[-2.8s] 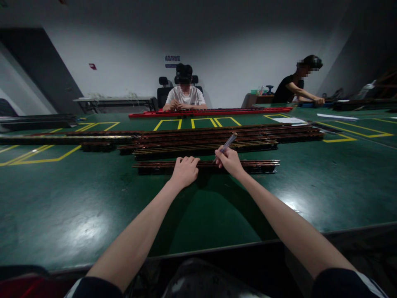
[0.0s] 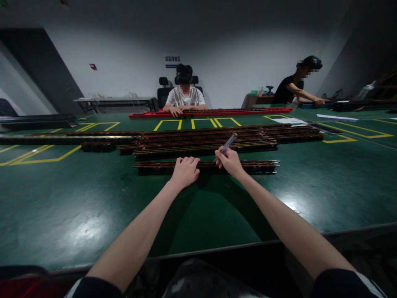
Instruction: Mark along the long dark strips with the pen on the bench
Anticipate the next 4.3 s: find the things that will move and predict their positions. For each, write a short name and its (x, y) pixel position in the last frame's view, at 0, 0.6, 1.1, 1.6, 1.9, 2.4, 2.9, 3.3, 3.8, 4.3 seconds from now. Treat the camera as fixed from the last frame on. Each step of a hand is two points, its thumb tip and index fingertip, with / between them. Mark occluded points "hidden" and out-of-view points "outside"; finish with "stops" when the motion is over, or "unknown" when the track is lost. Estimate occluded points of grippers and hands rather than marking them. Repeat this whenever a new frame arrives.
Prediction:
short bundle of dark glossy strips: (207, 167) (207, 167) (207, 167) (207, 167) (207, 167) (204, 168) (203, 168) (199, 167) (194, 167) (193, 167)

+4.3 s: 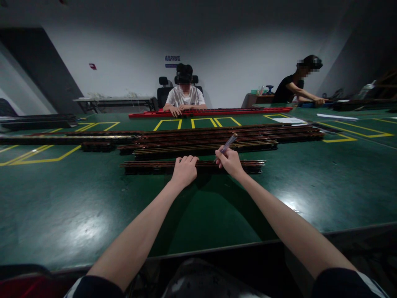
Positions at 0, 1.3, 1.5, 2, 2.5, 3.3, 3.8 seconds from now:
short bundle of dark glossy strips: (193, 167) (191, 168) (191, 168) (189, 168) (186, 167) (179, 167) (179, 167)
left hand: (193, 165)/(199, 161) (204, 167)/(196, 161) (203, 167)/(196, 161) (202, 167)/(198, 161) (199, 166)/(198, 161) (193, 165)/(199, 161) (193, 166)/(200, 161)

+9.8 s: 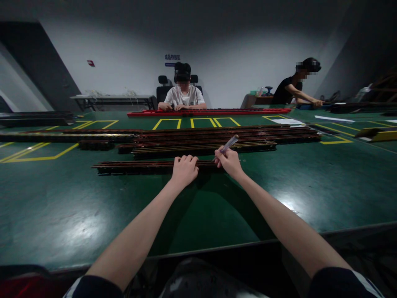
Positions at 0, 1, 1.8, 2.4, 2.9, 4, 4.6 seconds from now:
short bundle of dark glossy strips: (169, 168) (163, 168) (163, 168) (163, 168) (160, 168) (154, 168) (153, 168)

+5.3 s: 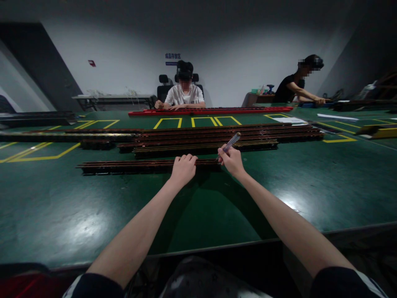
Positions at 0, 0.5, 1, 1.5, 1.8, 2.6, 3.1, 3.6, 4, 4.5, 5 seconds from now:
grey marker pen: (230, 145) (233, 144) (233, 144) (233, 143) (235, 143) (231, 153) (214, 164) (219, 159) (231, 152) (217, 162) (222, 157)
short bundle of dark glossy strips: (154, 167) (154, 167) (154, 167) (154, 167) (154, 167) (158, 166) (174, 167) (180, 166) (200, 166) (200, 165) (208, 165)
left hand: (193, 163)/(197, 159) (193, 163)/(198, 159) (193, 163)/(197, 159) (194, 163)/(197, 159) (195, 165)/(193, 159) (184, 164)/(181, 158) (200, 167)/(196, 160) (198, 166)/(194, 160) (189, 167)/(187, 159) (190, 167)/(189, 161) (198, 167)/(195, 159)
right hand: (217, 146)/(219, 155) (221, 145)/(221, 153) (222, 145)/(223, 154) (222, 146)/(224, 154) (225, 146)/(226, 153) (220, 149)/(218, 152) (210, 159)/(205, 159) (219, 158)/(215, 158) (232, 154)/(230, 154) (213, 158)/(211, 160) (218, 153)/(218, 156)

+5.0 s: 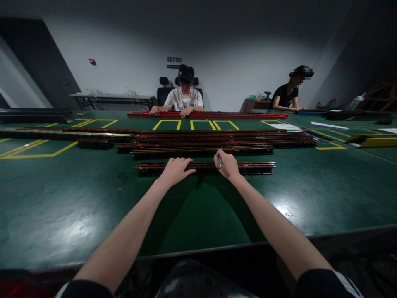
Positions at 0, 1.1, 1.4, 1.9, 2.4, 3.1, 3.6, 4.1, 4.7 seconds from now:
short bundle of dark glossy strips: (205, 168) (221, 169) (227, 169) (234, 170) (242, 171) stops
right hand: (215, 156)/(215, 159) (216, 155)/(215, 158) (209, 158)/(209, 161) (216, 155)/(215, 159) (223, 153)/(223, 158) (218, 157)/(218, 160) stops

